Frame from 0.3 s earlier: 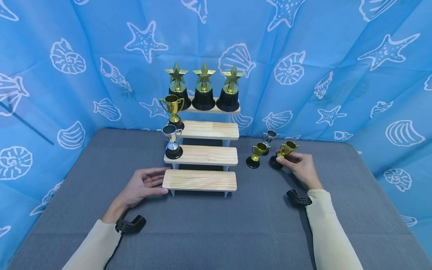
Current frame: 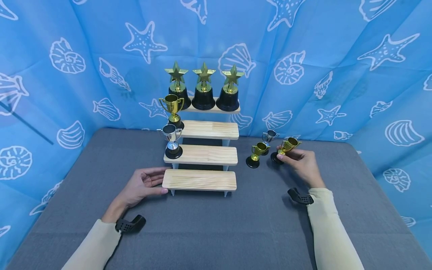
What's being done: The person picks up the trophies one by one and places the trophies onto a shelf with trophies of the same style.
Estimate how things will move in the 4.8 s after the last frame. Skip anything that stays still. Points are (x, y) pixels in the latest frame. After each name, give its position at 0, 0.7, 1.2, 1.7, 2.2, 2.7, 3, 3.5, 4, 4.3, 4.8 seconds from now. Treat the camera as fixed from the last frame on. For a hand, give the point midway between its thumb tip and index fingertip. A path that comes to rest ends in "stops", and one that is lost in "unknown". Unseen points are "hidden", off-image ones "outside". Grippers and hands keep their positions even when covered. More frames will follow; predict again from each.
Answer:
small gold cup trophy with black base: (284, 150) (286, 145) (281, 145) (276, 144) (268, 138) (258, 129) (252, 126) (236, 120) (220, 118) (212, 117) (205, 117)
right hand: (282, 151) (282, 147) (277, 147) (271, 147) (264, 141) (253, 134) (247, 132) (232, 125) (217, 123) (210, 122) (204, 124)

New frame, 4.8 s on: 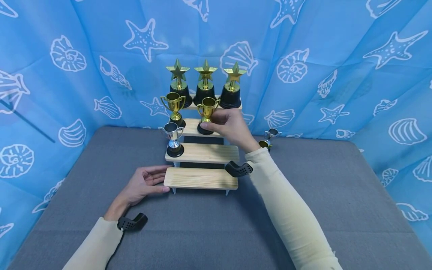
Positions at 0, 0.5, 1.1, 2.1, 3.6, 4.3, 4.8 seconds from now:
right hand: (206, 122) (204, 121) (203, 120) (203, 119) (204, 120) (217, 120) (236, 126)

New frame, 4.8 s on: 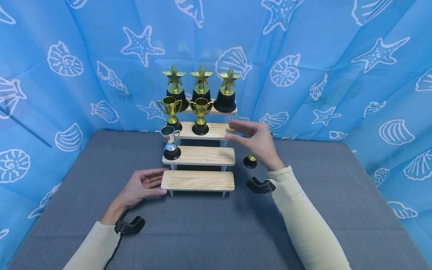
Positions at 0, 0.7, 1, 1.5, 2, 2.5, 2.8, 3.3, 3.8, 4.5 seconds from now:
right hand: (232, 129) (256, 136) (261, 139) (261, 141) (261, 145) (258, 152) (256, 156) (255, 157) stops

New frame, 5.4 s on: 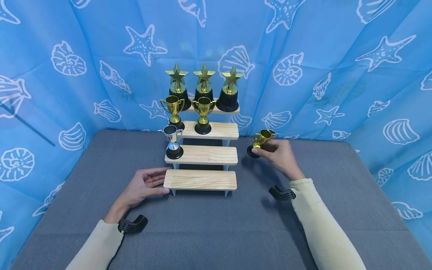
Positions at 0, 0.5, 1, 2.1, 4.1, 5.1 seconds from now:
small gold cup trophy with black base: (259, 143) (260, 136) (261, 130) (244, 118) (229, 118) (229, 117)
right hand: (258, 147) (258, 141) (258, 135) (242, 123) (228, 124) (228, 123)

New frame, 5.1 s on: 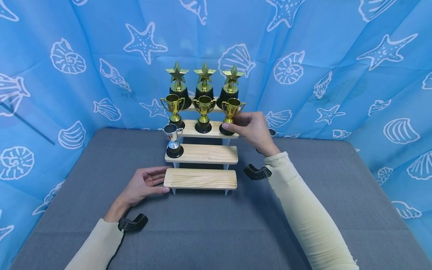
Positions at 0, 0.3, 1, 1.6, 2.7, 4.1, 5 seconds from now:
small silver cup trophy with black base: (271, 133) (271, 133) (271, 133) (271, 133) (271, 133) (265, 140) (265, 140)
right hand: (229, 122) (231, 122) (246, 123) (266, 127) (288, 135) (266, 144) (264, 143)

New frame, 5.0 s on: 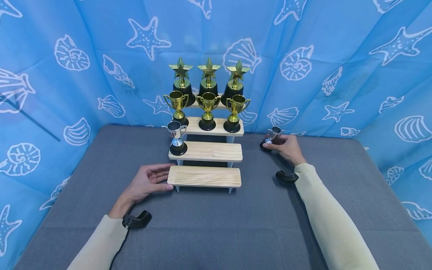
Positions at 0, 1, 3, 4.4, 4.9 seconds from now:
small silver cup trophy with black base: (270, 138) (270, 138) (271, 133) (224, 137) (213, 138)
right hand: (269, 141) (269, 141) (264, 138) (221, 142) (210, 143)

